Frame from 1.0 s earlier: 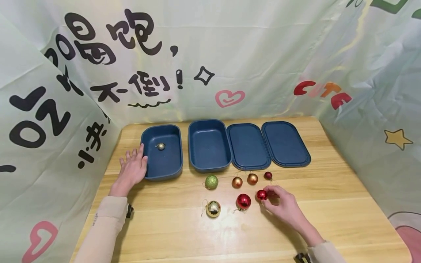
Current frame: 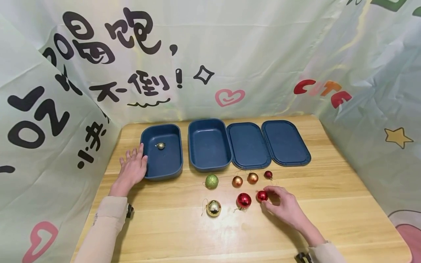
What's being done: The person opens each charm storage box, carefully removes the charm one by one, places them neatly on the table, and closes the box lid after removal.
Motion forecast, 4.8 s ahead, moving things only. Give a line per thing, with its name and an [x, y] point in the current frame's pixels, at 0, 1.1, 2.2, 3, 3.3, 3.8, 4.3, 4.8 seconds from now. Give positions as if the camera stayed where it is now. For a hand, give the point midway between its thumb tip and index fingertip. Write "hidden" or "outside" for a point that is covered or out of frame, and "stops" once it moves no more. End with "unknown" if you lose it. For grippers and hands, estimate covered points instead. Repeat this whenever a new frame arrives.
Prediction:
right hand: [268, 197] [225, 157] [176, 145] [162, 143] [162, 143] [162, 142] [162, 146] [162, 148]

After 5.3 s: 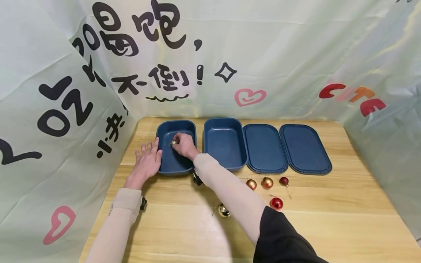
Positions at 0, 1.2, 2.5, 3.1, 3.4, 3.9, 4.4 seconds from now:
small pale gold ball ornament: [174, 143] [188, 145] [235, 151] [253, 158] [262, 163] [276, 174] [287, 186]
right hand: [176, 142] [191, 146] [238, 153] [256, 160] [265, 166] [280, 177] [291, 189]

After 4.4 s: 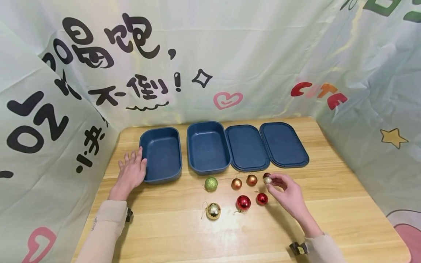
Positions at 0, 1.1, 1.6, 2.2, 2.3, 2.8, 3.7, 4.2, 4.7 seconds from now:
small pale gold ball ornament: [268, 180] [274, 191] [274, 193] stops
right hand: [272, 183] [279, 193] [279, 195] [278, 196] [278, 196] [278, 196] [284, 186] [288, 172] [293, 154]

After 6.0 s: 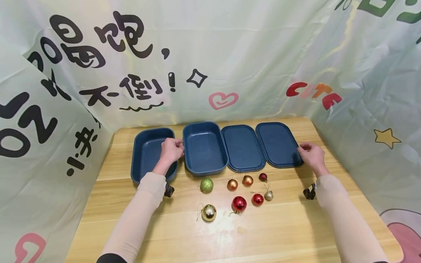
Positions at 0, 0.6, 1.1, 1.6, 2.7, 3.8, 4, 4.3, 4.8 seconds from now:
blue plastic box lid: [279, 145] [279, 145] [279, 144] [279, 144] [281, 136] [250, 131] [246, 131] [242, 130] [239, 131]
left hand: [186, 144] [187, 144] [188, 143] [187, 143] [188, 143] [187, 142] [187, 142] [188, 141] [214, 127]
right hand: [304, 147] [306, 150] [308, 152] [309, 150] [308, 133] [276, 125] [271, 125] [267, 125] [263, 127]

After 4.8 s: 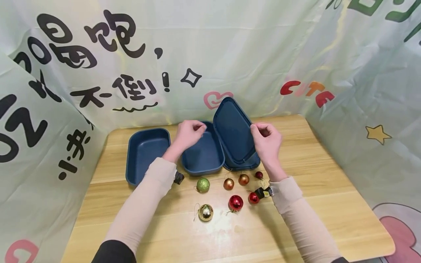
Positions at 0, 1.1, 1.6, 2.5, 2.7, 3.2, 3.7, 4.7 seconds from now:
blue plastic box lid: [234, 130] [232, 134] [231, 135] [226, 135] [224, 135] [213, 138] [205, 143] [202, 147]
left hand: [209, 127] [238, 113] [236, 117] [227, 117] [224, 118] [203, 125] [187, 138] [182, 148]
right hand: [258, 126] [246, 130] [246, 127] [233, 148] [230, 145] [228, 145] [228, 144] [224, 145]

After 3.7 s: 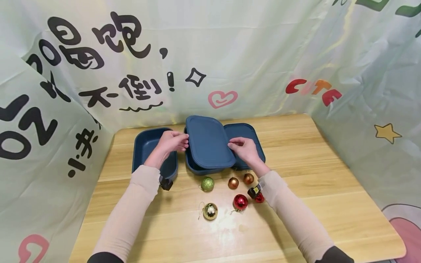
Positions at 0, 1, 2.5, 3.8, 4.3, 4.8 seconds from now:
left hand: [192, 137] [187, 147] [189, 148] [137, 151] [136, 156] [136, 156]
right hand: [232, 143] [229, 145] [227, 143] [264, 143] [266, 148] [266, 149]

